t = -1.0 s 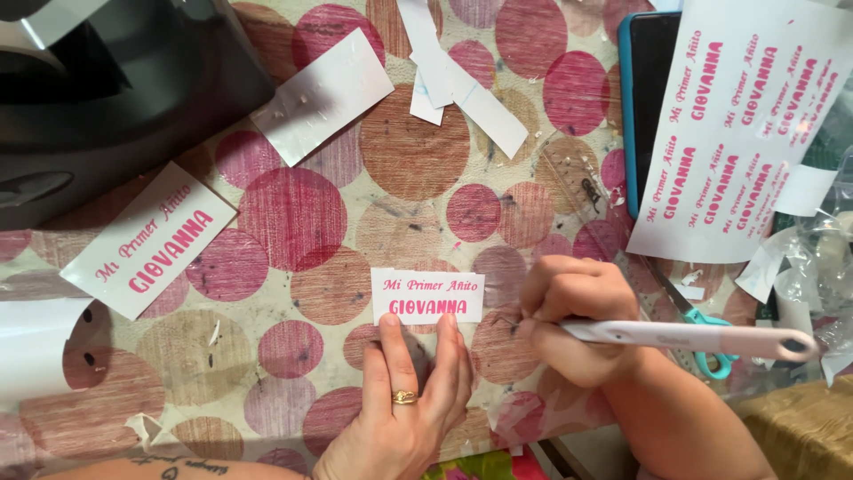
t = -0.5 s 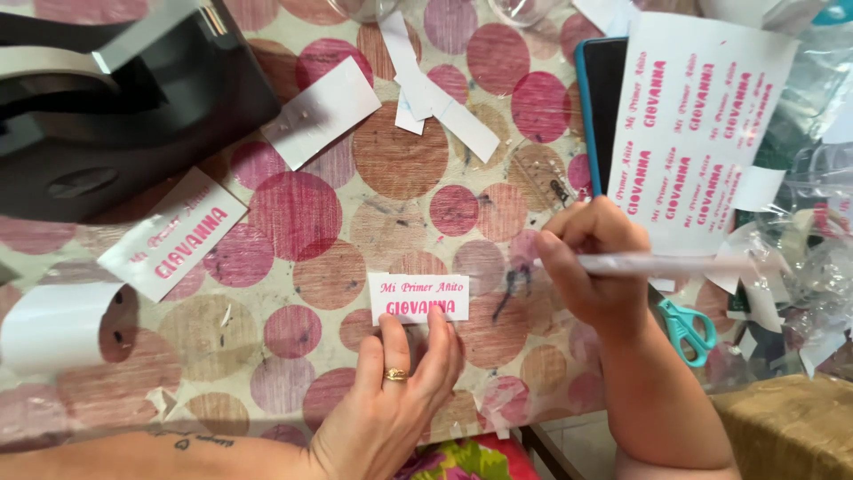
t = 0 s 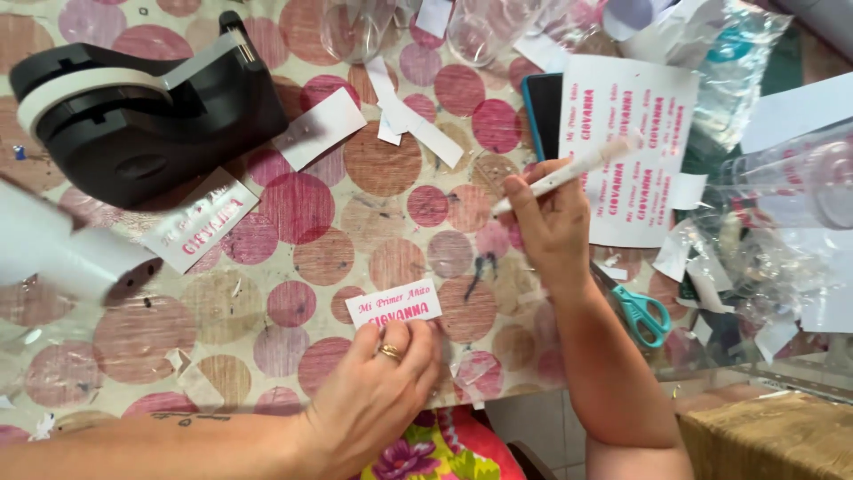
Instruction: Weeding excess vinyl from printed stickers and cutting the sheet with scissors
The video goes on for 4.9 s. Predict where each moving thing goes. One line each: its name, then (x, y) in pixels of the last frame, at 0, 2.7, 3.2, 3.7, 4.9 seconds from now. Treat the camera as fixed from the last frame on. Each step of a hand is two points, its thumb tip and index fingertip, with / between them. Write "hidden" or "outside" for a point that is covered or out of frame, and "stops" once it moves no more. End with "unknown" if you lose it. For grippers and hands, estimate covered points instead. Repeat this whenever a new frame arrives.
white weeding pen: (566, 175) (470, 212) stops
white transfer tape sheet: hidden outside outside outside (348, 406)
left hand: (417, 370)/(433, 326) (86, 282)/(16, 230) outside outside (350, 418)/(361, 345)

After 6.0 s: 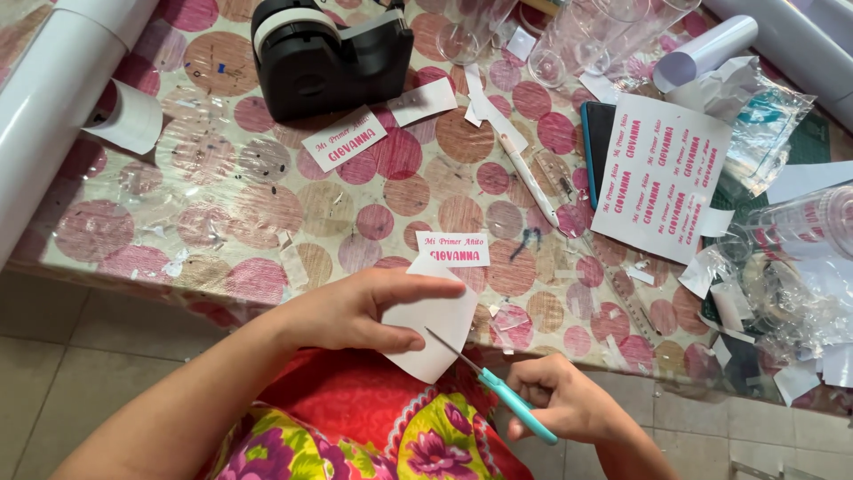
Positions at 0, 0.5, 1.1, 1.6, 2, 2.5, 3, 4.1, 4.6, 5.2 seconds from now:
teal-handled scissors: (489, 379) (488, 377) (480, 376) (475, 374) (550, 350) (600, 278) stops
white transfer tape sheet: (429, 317) (427, 324) (428, 331) (434, 344) (393, 335) (394, 384) (211, 124) (206, 130) stops
small white backing paper strip: hidden hidden hidden hidden (430, 277) (443, 333) (504, 346) (446, 364) stops
left hand: (421, 344)/(462, 292) (419, 350)/(465, 301) (427, 360)/(473, 310) (428, 352)/(469, 310) (392, 327)/(428, 263) (403, 374)/(453, 321) (203, 130)/(218, 106) (457, 352)/(470, 329) stops
right hand: (503, 434)/(526, 412) (501, 432)/(527, 413) (491, 427)/(528, 411) (484, 423)/(519, 409) (559, 371)/(556, 365) (479, 354)/(470, 284) (515, 358)/(513, 328) (468, 333)/(474, 321) (470, 334)/(475, 324) (467, 338)/(475, 334)

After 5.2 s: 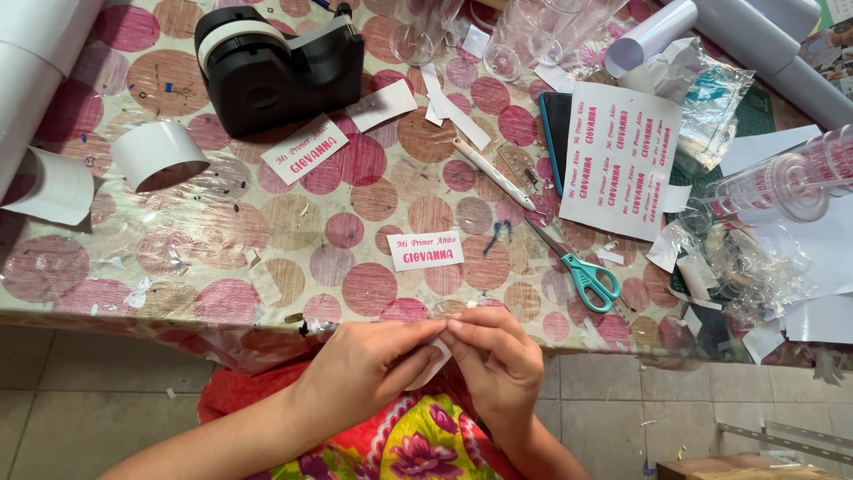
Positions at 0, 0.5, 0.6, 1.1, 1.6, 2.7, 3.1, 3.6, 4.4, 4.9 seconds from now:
small white backing paper strip: (429, 364) (430, 365) (429, 367) (420, 376) (226, 209) (170, 156) stops
clear transfer tape piece: hidden hidden hidden hidden (470, 360) (425, 305) hidden hidden (441, 321) (463, 317)
left hand: (436, 357)/(448, 325) (434, 359)/(449, 322) (434, 359)/(450, 321) (433, 338)/(421, 357) (190, 210)/(195, 216) (390, 303)/(402, 299) (413, 311)/(421, 312) (415, 312)/(421, 314) (409, 311)/(424, 313) (410, 304)/(419, 305)
right hand: (445, 335)/(452, 331) (449, 338)/(452, 338) (447, 340)/(451, 339) (434, 350)/(437, 348) (472, 376)/(484, 377) (456, 264)/(444, 250) (439, 253)/(434, 247) (431, 253)/(423, 243) (493, 254)/(511, 257) (534, 315)/(531, 294)

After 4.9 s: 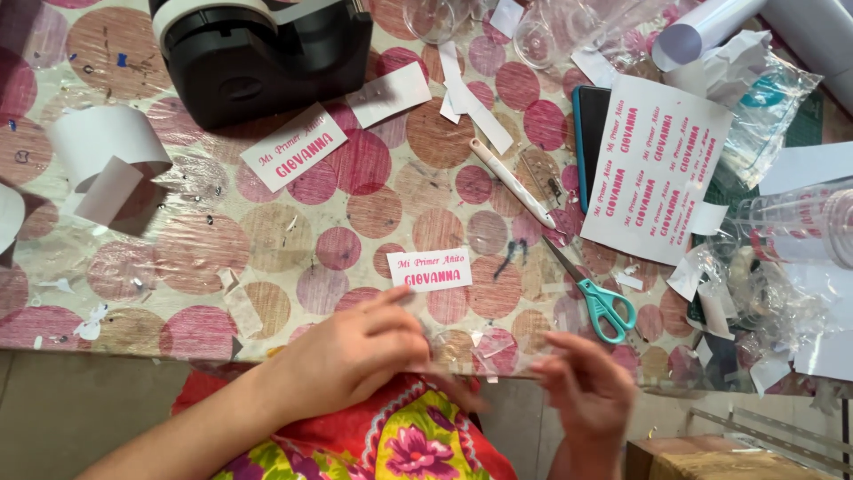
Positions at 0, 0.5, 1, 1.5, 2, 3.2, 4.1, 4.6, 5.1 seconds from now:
pink GIOVANNA name sticker: (429, 269) (429, 269) (429, 269) (429, 269) (430, 265) (439, 254) (434, 236) (413, 238) (423, 249)
clear transfer tape piece: (473, 367) (445, 307) (438, 266) (434, 264) (430, 265) (439, 255) (434, 236) (414, 239) (423, 249)
left hand: (415, 357)/(425, 357) (409, 310)/(416, 283) (411, 271)/(404, 237) (405, 273)/(403, 233) (402, 272)/(408, 234) (421, 292)/(437, 262) (424, 279)/(431, 254) (402, 271)/(419, 244) (419, 281)/(420, 240)
right hand: (552, 364)/(550, 337) (486, 306)/(492, 299) (473, 259)/(508, 244) (465, 260)/(497, 246) (462, 261)/(493, 249) (476, 225)/(497, 213) (421, 298)/(464, 268) (463, 318)/(482, 311) (557, 296)/(549, 282)

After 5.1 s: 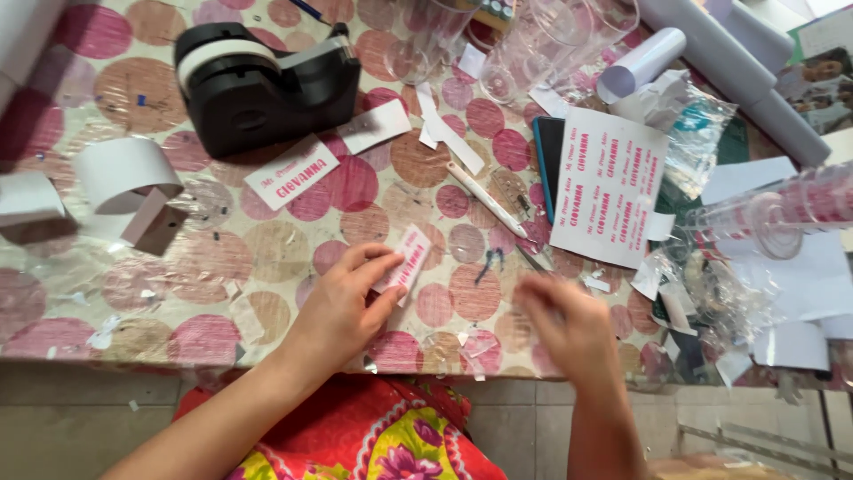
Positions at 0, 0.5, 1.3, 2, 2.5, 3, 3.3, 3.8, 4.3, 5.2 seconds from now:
pink GIOVANNA name sticker: (404, 264) (388, 262) (379, 253) (368, 257) (368, 254) (365, 254) stops
clear transfer tape piece: (404, 264) (390, 263) (385, 254) (376, 258) (376, 255) (373, 255) stops
clear plastic ruler: hidden (543, 262) (452, 270) (451, 270) (447, 275) (441, 320) (440, 301) (437, 317) (438, 302) (434, 324)
left hand: (401, 292)/(401, 256) (372, 307)/(375, 280) (385, 341)/(379, 290) (369, 337)/(373, 299) (361, 335)/(368, 302) (355, 333)/(358, 317) (354, 332)/(355, 325) (348, 324)/(357, 302) (348, 326)/(358, 301) (350, 324)/(360, 295)
right hand: (525, 300)/(518, 289) (529, 224)/(539, 221) (396, 251)/(388, 240) (401, 236)/(393, 222) (397, 253)/(386, 239) (381, 279)/(375, 268) (386, 275)/(378, 263) (386, 281)/(379, 272) (390, 270)/(383, 263) (392, 279)/(380, 279)

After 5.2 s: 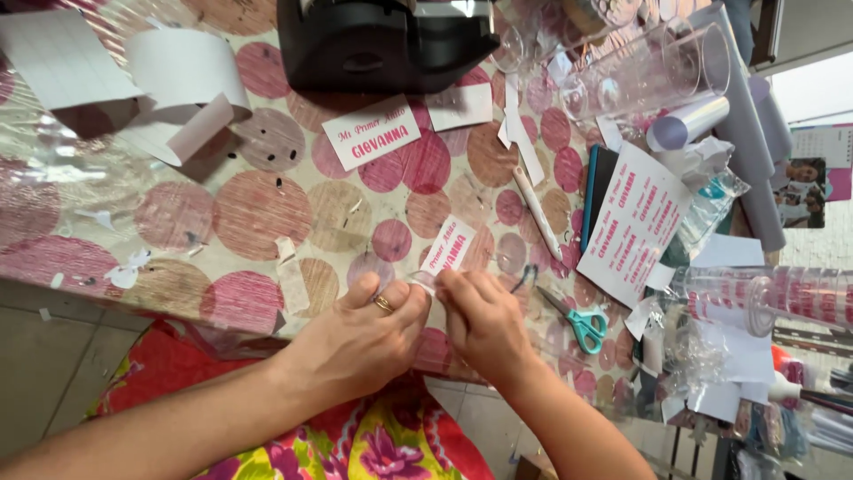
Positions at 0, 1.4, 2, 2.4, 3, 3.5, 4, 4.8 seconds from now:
pink GIOVANNA name sticker: (444, 253) (449, 259) (462, 275) (454, 288) (458, 288) (455, 286) (456, 282) (453, 279)
clear transfer tape piece: (444, 253) (449, 259) (462, 275) hidden hidden hidden hidden hidden
clear plastic ruler: (450, 327) (507, 246) (519, 273) stops
left hand: (409, 327)/(422, 297) (422, 337)/(421, 305) (430, 352)/(424, 314) (427, 351)/(441, 331) (439, 328)/(441, 320) (438, 329)/(437, 322) (438, 325)/(435, 316) (439, 304)/(424, 303)
right hand: (455, 286)/(443, 284) (493, 219)/(508, 182) (505, 272)/(502, 261) (473, 333)/(475, 323) (474, 328)/(479, 319) (465, 329)/(463, 325) (465, 328)/(465, 327) (461, 336)/(457, 331)

